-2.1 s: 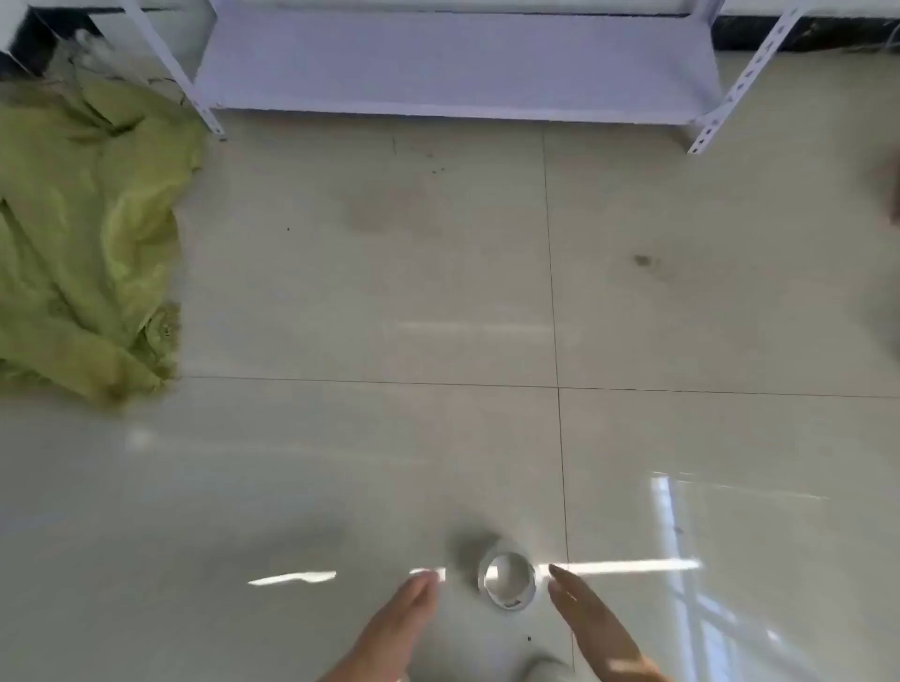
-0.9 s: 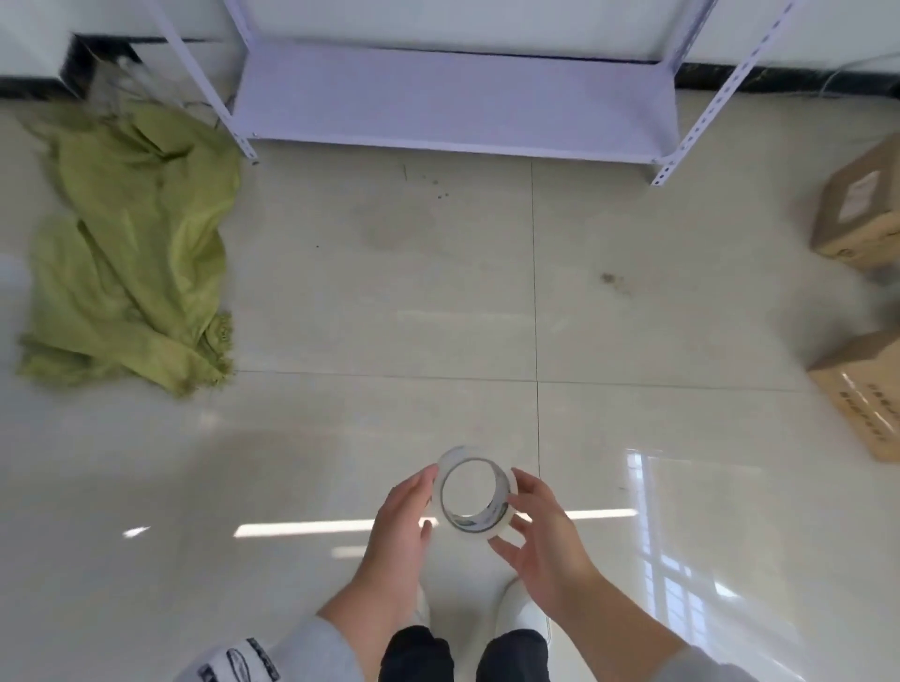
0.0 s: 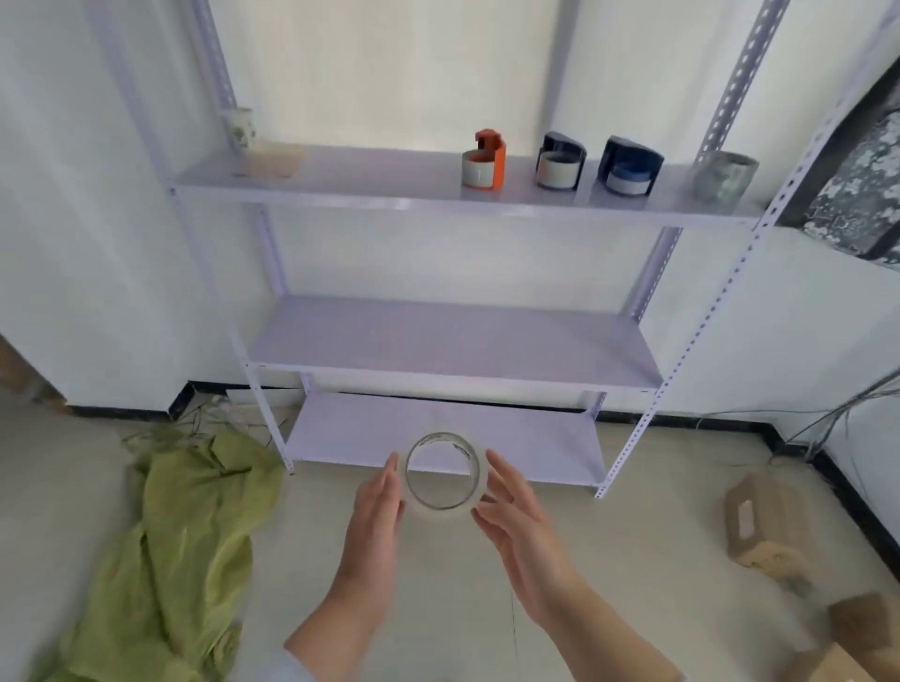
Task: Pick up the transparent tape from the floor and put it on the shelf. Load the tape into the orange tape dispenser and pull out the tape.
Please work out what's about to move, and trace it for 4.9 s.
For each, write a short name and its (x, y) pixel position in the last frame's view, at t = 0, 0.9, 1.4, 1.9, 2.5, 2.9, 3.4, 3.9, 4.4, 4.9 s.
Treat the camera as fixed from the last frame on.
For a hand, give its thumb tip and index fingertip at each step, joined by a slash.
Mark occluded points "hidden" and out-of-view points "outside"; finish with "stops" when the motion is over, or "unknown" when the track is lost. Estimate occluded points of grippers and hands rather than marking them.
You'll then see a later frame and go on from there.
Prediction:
wide transparent tape roll: (442, 474) (443, 219) (415, 134) (425, 146) (424, 127) (424, 127) (424, 127) (424, 127) (409, 132) (483, 109)
orange tape dispenser: (487, 160) (487, 160) (487, 160) (487, 160) (496, 148) (497, 140) (494, 133) stops
nearly empty tape roll: (478, 170) (478, 170) (478, 170) (478, 170) (491, 158) (490, 144) (451, 128) (440, 132) (438, 95) (438, 95)
left hand: (399, 472)/(408, 450) (411, 215)/(414, 214) (398, 132)/(382, 141) (416, 131)/(383, 137) (479, 154)/(476, 143) (481, 137)/(478, 136) (432, 123)/(435, 137) (408, 129)/(409, 132) (391, 122)/(398, 139) (465, 108)/(477, 131)
right hand: (479, 515)/(477, 457) (467, 250)/(467, 224) (426, 158)/(435, 128) (438, 172)/(438, 149) (492, 158)/(501, 136) (497, 151)/(502, 137) (462, 147)/(470, 135) (446, 166)/(457, 148) (412, 125)/(418, 138) (503, 114)/(490, 105)

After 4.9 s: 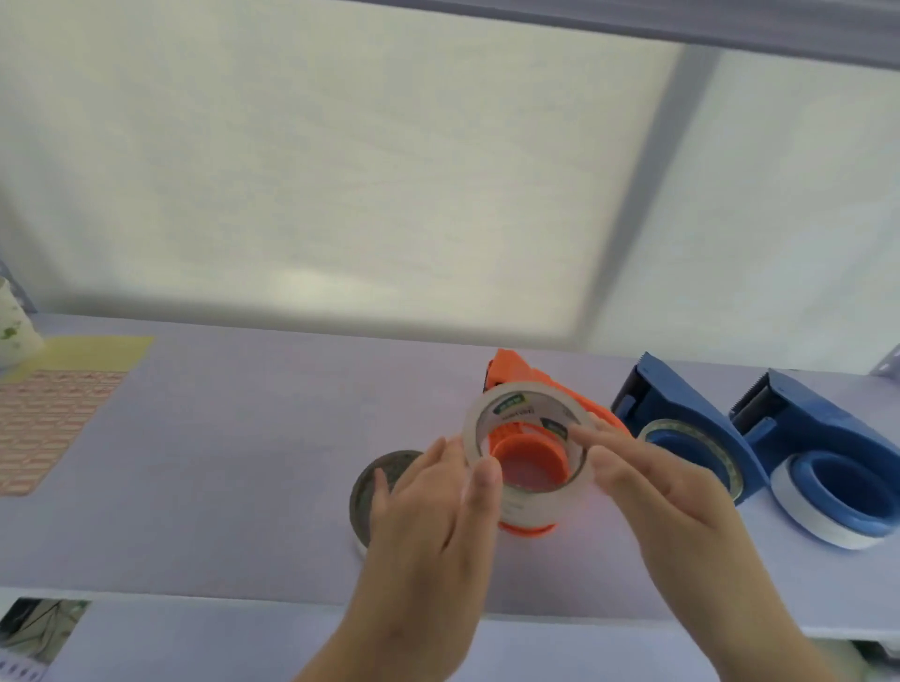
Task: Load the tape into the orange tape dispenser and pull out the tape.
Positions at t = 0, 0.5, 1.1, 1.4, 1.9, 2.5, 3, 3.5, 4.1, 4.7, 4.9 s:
wide transparent tape roll: (530, 451) (531, 477) (532, 476) (531, 483) (504, 531) (502, 556) (511, 541) (550, 570) (565, 579) (548, 569) (545, 581)
orange tape dispenser: (541, 422) (541, 422) (532, 426) (541, 419) (515, 452) (509, 470) (503, 476) (536, 496) (549, 499) (545, 492) (549, 504)
left hand: (479, 464)/(503, 443) (519, 507)/(468, 498) (498, 484)/(461, 451) (525, 470)/(481, 430) (510, 509)/(539, 519) (534, 546)/(530, 531) (548, 547)/(540, 516) (552, 621)/(563, 554) (577, 653)/(588, 565) (576, 635)/(573, 569) (586, 649)/(574, 582)
right hand: (585, 450)/(552, 435) (555, 484)/(548, 455) (549, 447)/(560, 453) (537, 447)/(540, 429) (543, 484)/(524, 457) (523, 456)/(519, 463) (526, 433)/(528, 444) (573, 394)/(575, 407) (603, 347)/(608, 359) (593, 318)/(598, 330) (598, 307)/(597, 318)

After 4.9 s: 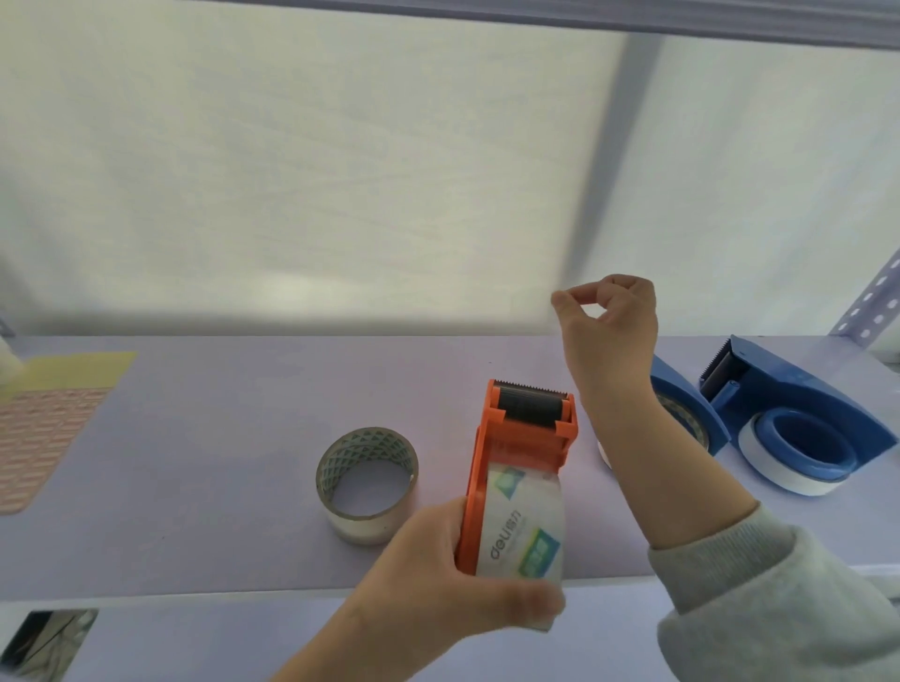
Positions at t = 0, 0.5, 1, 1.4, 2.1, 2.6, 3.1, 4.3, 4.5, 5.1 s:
wide transparent tape roll: (520, 541) (510, 554) (480, 544) (467, 509) (485, 472) (535, 464) (515, 461) (489, 451) stops
orange tape dispenser: (520, 471) (523, 477) (504, 471) (506, 443) (520, 418) (555, 419) (525, 420) (507, 411) (507, 409) (508, 417)
blue tape dispenser: (681, 411) (681, 411) (681, 411) (681, 411) (681, 411) (681, 411) (681, 411) (681, 411) (681, 411) (694, 395)
left hand: (560, 598)/(549, 541) (532, 568)/(535, 534) (506, 574)/(519, 496) (450, 483)/(498, 470) (439, 440)/(489, 434) (489, 438)/(516, 450) (494, 452)/(504, 468) (450, 444)/(421, 402) (453, 451)/(429, 402) (672, 482)/(675, 417)
right hand: (561, 288)/(561, 298) (585, 285)/(584, 296) (617, 374)/(604, 328) (598, 385)/(598, 351) (588, 430)/(537, 403) (627, 440)/(560, 419) (576, 414)/(529, 403) (538, 412)/(514, 412) (542, 421)/(548, 394) (690, 448)/(653, 428)

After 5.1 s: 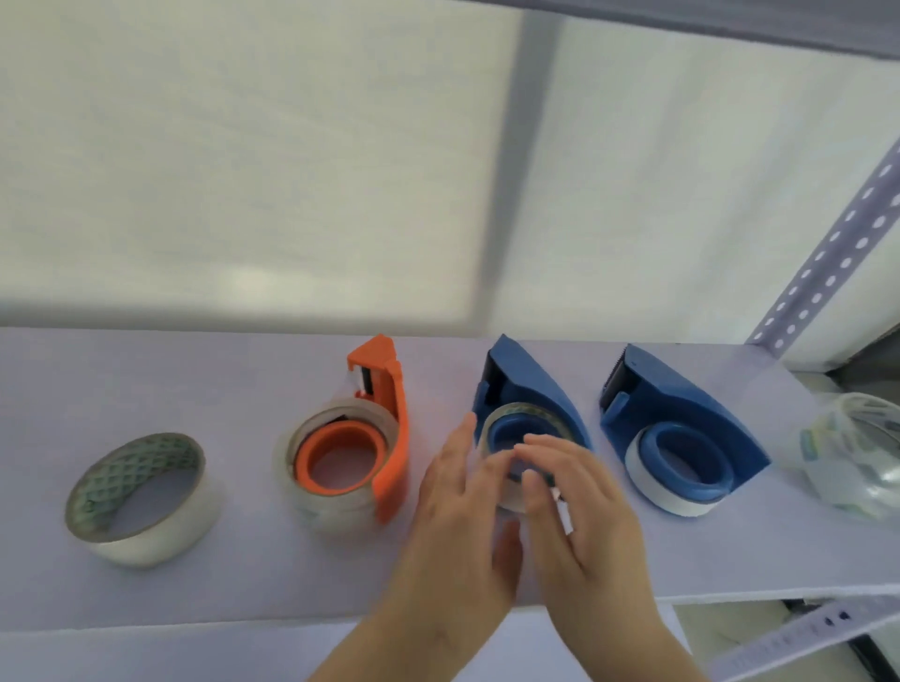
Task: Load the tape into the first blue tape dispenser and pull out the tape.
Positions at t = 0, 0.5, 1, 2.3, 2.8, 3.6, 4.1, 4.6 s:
nearly empty tape roll: (525, 453) (537, 454) (530, 442) (68, 458) (55, 471) (109, 442) stops
blue tape dispenser: (527, 415) (545, 408) (537, 421) stops
left hand: (522, 506)/(528, 435) (542, 499)/(539, 448) (539, 482)/(489, 385) unknown
right hand: (534, 472)/(509, 446) (568, 456)/(560, 407) (556, 461)/(548, 405) (91, 558)/(179, 405) (54, 566)/(159, 426) (376, 475)/(368, 431) (840, 486)/(807, 482) (896, 482)/(883, 467)

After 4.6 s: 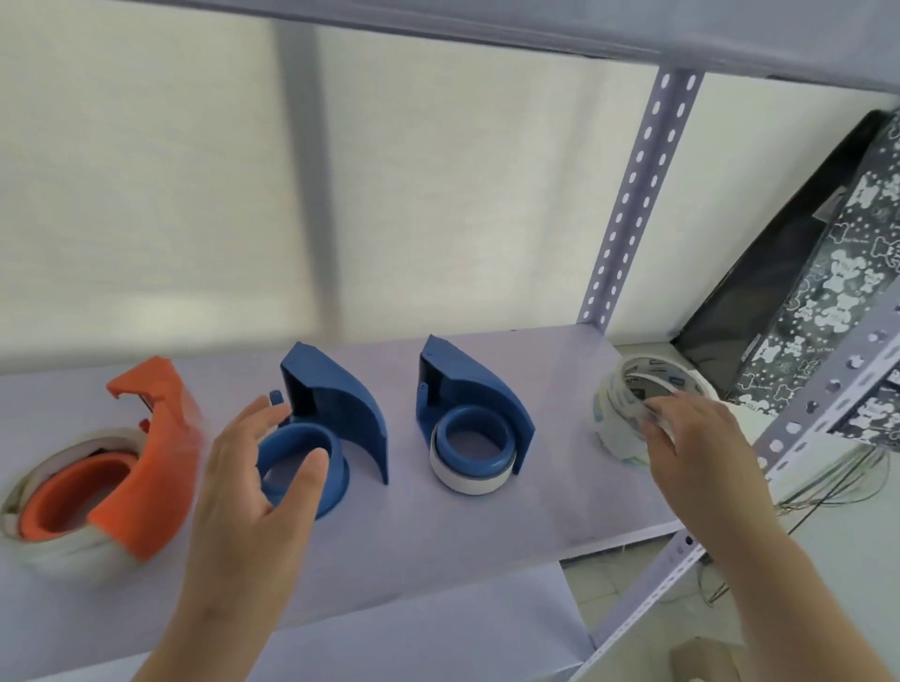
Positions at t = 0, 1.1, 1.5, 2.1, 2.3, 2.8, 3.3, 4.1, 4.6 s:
blue tape dispenser: (323, 426) (324, 420) (334, 418) (249, 503) (249, 518) (263, 516) (275, 517) (280, 520) (285, 542)
narrow transparent tape roll: (657, 391) (326, 440) (323, 461) (272, 516) (268, 531) (276, 548) (284, 547) (285, 552) (284, 574)
left hand: (325, 451)/(292, 399) (279, 533)/(252, 483) (260, 526)/(243, 492) (178, 472)/(256, 476) (208, 504)/(262, 513) (222, 556)/(270, 527) (243, 541)/(255, 526) (235, 550)/(259, 543) (219, 610)/(256, 586)
right hand: (655, 431)/(651, 419) (277, 506)/(279, 473) (281, 560)/(271, 501) (227, 566)/(212, 526) (214, 546)/(230, 519) (211, 466)/(200, 471) (278, 459)/(289, 468) (301, 456)/(322, 444) (296, 413)/(307, 411)

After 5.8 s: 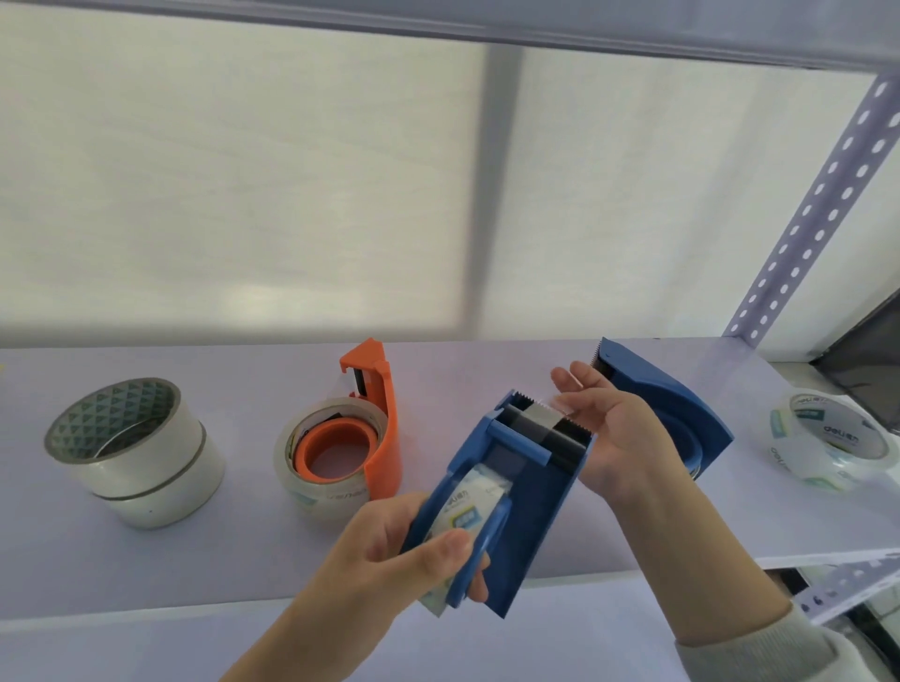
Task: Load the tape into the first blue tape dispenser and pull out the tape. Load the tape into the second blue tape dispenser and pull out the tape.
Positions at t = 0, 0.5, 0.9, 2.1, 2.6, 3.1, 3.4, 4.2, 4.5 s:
blue tape dispenser: (503, 499) (490, 489) (471, 470) (511, 433) (494, 413) (511, 402) stops
narrow transparent tape roll: (463, 536) (433, 520) (421, 500) (502, 471) (484, 447) (511, 442) stops
blue tape dispenser with white roll: (664, 411) (664, 411) (664, 411) (664, 411) (664, 411) (664, 411) (664, 411) (661, 423) (659, 430)
left hand: (481, 535)/(498, 542) (417, 499)/(444, 525) (368, 449)/(414, 462) (471, 473)/(486, 441) (487, 459)/(442, 420) (562, 482)/(530, 402) (639, 484)/(617, 402) (584, 475)/(581, 441) (646, 515)/(588, 426)
right hand: (557, 409)/(564, 369) (527, 394)/(490, 388) (528, 427)/(525, 397) (554, 391)/(516, 385) (540, 383)/(514, 388) (661, 429)/(643, 423) (674, 452)/(679, 424) (624, 482)/(657, 446) (649, 474)/(667, 443)

